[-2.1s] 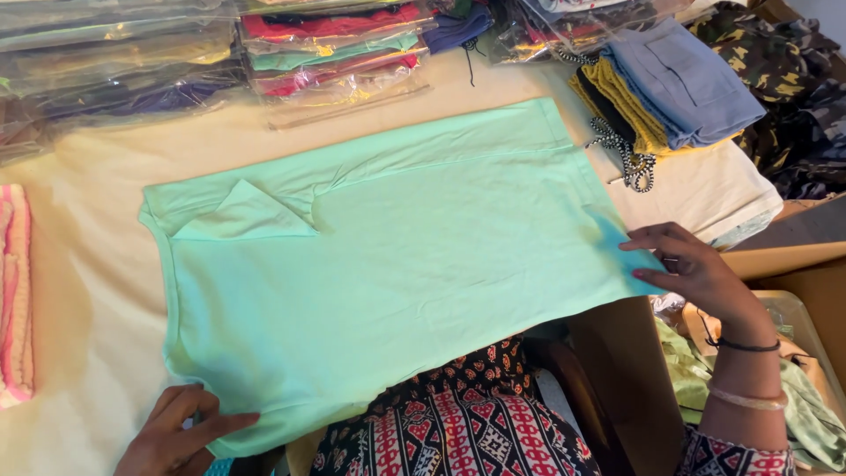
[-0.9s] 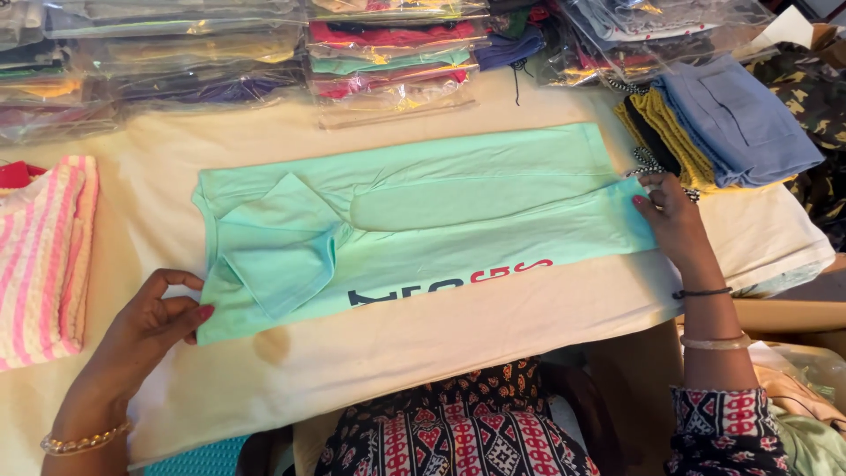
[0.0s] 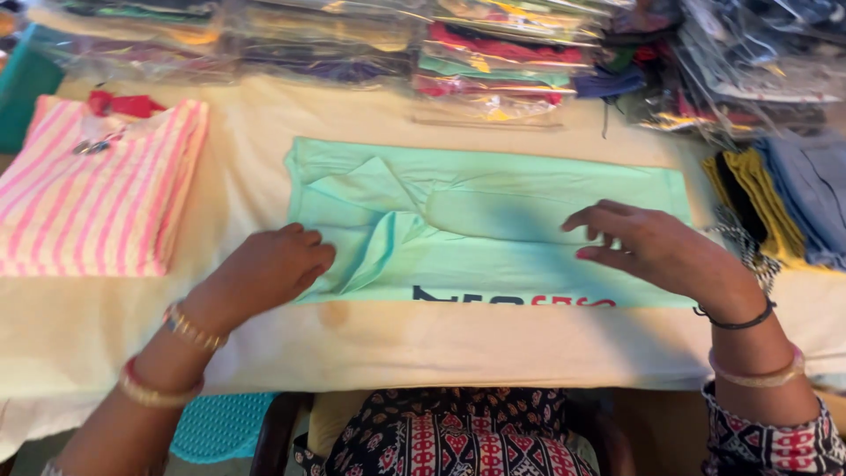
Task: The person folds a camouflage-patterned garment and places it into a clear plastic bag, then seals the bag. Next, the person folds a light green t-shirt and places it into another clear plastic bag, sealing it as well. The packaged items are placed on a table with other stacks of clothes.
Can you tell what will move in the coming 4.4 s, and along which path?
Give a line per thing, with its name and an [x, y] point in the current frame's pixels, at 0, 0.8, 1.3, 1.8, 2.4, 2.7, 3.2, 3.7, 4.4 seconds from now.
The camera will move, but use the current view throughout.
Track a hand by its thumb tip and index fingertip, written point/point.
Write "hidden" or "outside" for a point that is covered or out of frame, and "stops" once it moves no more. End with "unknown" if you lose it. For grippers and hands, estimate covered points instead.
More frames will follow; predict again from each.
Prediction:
light green printed t-shirt: [482, 227] [468, 215] [454, 212] [462, 217] [465, 218] [475, 214] [485, 226] [487, 228] [474, 222]
left hand: [320, 270]/[320, 265] [271, 277]/[269, 263] [267, 282]/[286, 244] [262, 283]/[275, 221] [257, 291]/[278, 261] [320, 258]/[334, 232] [476, 235]/[488, 184] [477, 240]/[494, 197] [294, 191]/[290, 189]
right hand: [576, 249]/[573, 223] [396, 174]/[393, 167] [401, 191]/[374, 163] [407, 183]/[395, 187] [419, 212]/[428, 205] [549, 171]/[551, 166] [686, 230]/[722, 207] [720, 216]/[720, 210] [555, 248]/[543, 226]

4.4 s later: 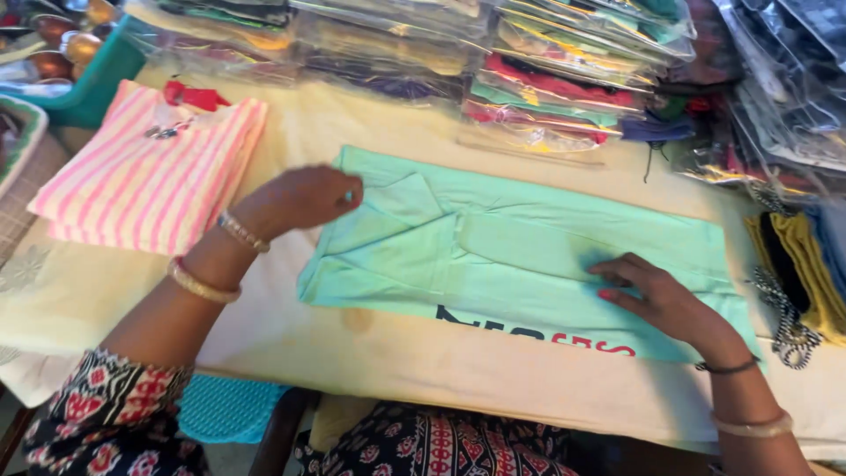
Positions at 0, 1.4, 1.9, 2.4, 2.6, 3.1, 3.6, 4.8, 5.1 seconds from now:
light green printed t-shirt: [522, 258] [524, 259] [531, 278] [523, 271] [531, 265] [534, 259] [529, 264] [483, 253] [484, 244]
left hand: [355, 204]/[350, 202] [321, 293]/[329, 277] [403, 181]/[408, 157] [459, 228]/[473, 208] [516, 332]/[552, 306] [513, 331]/[554, 296] [514, 353]/[555, 323] [519, 253]/[526, 197] [517, 271]/[525, 211]
right hand: [603, 298]/[592, 273] [685, 323]/[710, 286] [766, 359]/[800, 345] [746, 320]/[755, 302] [734, 307]/[751, 300] [751, 316]/[786, 294] [740, 281]/[779, 273] [571, 235]/[554, 230] [597, 337]/[609, 293]

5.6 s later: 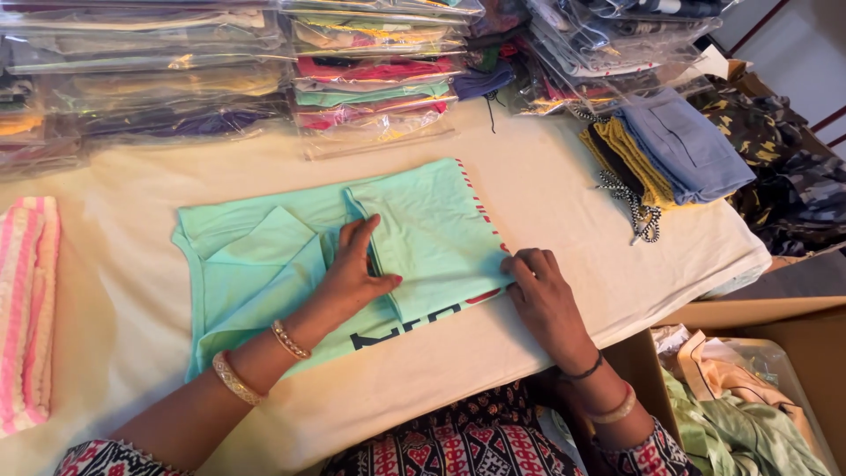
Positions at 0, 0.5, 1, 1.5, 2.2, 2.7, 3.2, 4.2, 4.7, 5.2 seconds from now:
light green printed t-shirt: [357, 258] [346, 277] [343, 270] [350, 270] [348, 268] [355, 268] [362, 262] [271, 282] [267, 288] [279, 288]
left hand: [399, 279]/[379, 216] [312, 243]/[304, 219] [294, 251]/[270, 217] [297, 356]/[314, 297] [265, 313]/[279, 298] [334, 296]/[327, 260] [368, 308]/[377, 256] [225, 227]/[200, 174] [214, 220]/[188, 169] [331, 288]/[312, 222]
right hand: [515, 288]/[505, 268] [500, 276]/[484, 258] [384, 271]/[364, 218] [386, 270]/[366, 217] [387, 269]/[367, 217] [414, 223]/[412, 173] [472, 229]/[458, 192] [283, 218]/[256, 197] [311, 251]/[294, 215] [323, 236]/[306, 196]

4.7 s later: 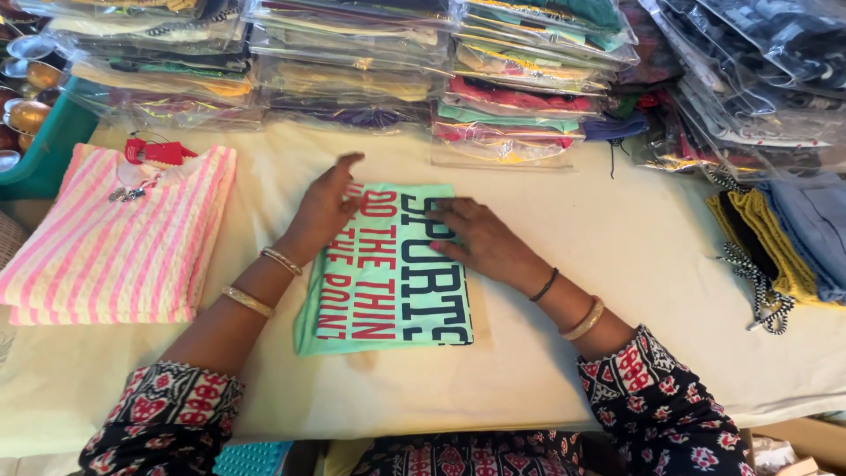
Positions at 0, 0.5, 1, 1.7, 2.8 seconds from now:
light green printed t-shirt: [387, 271] [391, 273] [383, 269] [484, 184] [471, 284]
left hand: [362, 202]/[357, 156] [440, 287]/[440, 225] [364, 229]/[354, 182] [406, 221]/[422, 209] [488, 277]/[499, 228]
right hand: [435, 249]/[429, 214] [444, 239]/[439, 200] [444, 236]/[461, 180] [549, 192]/[591, 107] [536, 342]/[512, 315]

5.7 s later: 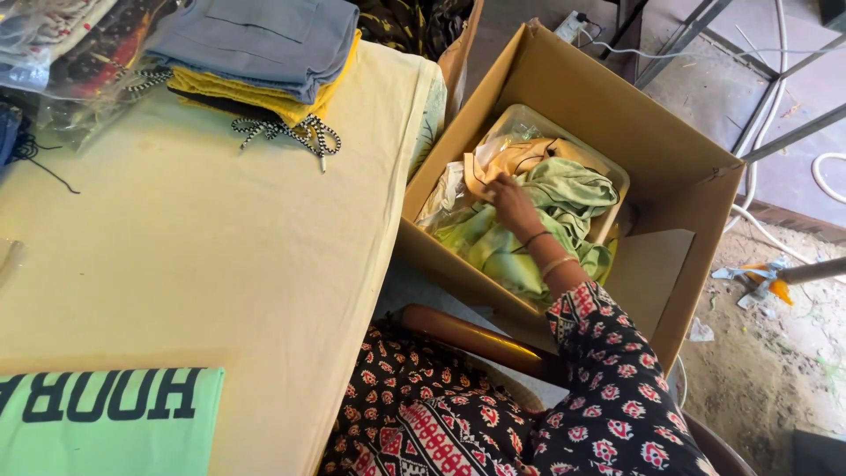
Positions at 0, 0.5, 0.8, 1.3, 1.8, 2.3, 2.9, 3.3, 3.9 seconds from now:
light green printed t-shirt: [106, 430] [106, 430] [106, 430] [106, 430] [106, 430] [106, 430] [106, 430] [72, 458] [150, 323]
clear plastic bag: [449, 201] [459, 196] [479, 173] [307, 195] [53, 447] [107, 437] [104, 446] [66, 472] outside
right hand: [497, 197]/[493, 191] [469, 212]/[472, 199] [524, 126]/[525, 122] [231, 87]/[220, 13] outside outside [38, 323]/[26, 330] [80, 418]/[5, 392] [164, 265]/[129, 254]

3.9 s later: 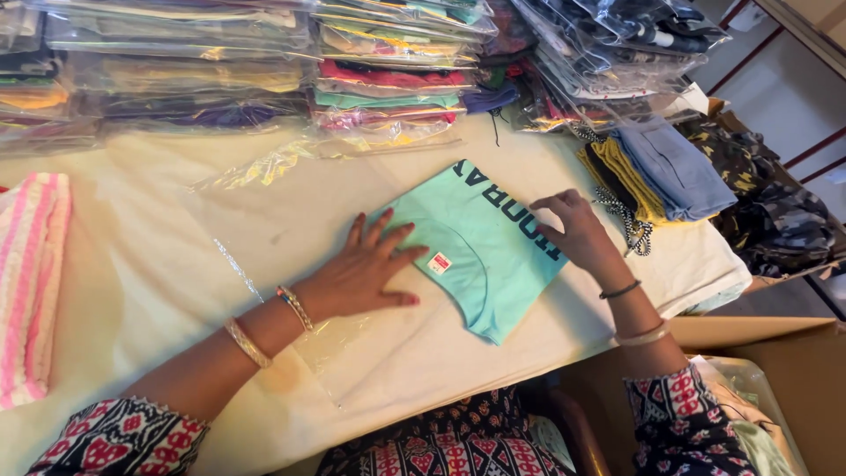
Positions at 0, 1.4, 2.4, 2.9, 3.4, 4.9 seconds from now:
light green printed t-shirt: [478, 249] [516, 226] [551, 214] [448, 288] [437, 317] [348, 239]
clear plastic bag: [324, 258] [333, 247] [324, 241] [324, 235] [344, 219] [328, 244]
left hand: [413, 291]/[421, 240] [406, 285]/[410, 256] [401, 265]/[390, 265] [388, 232]/[389, 230] [413, 260]/[427, 232] [466, 333]/[497, 300]
right hand: [536, 233]/[530, 212] [552, 214]/[552, 186] [554, 217]/[551, 190] [481, 321]/[447, 272] [453, 316]/[428, 266] [391, 255]/[363, 228]

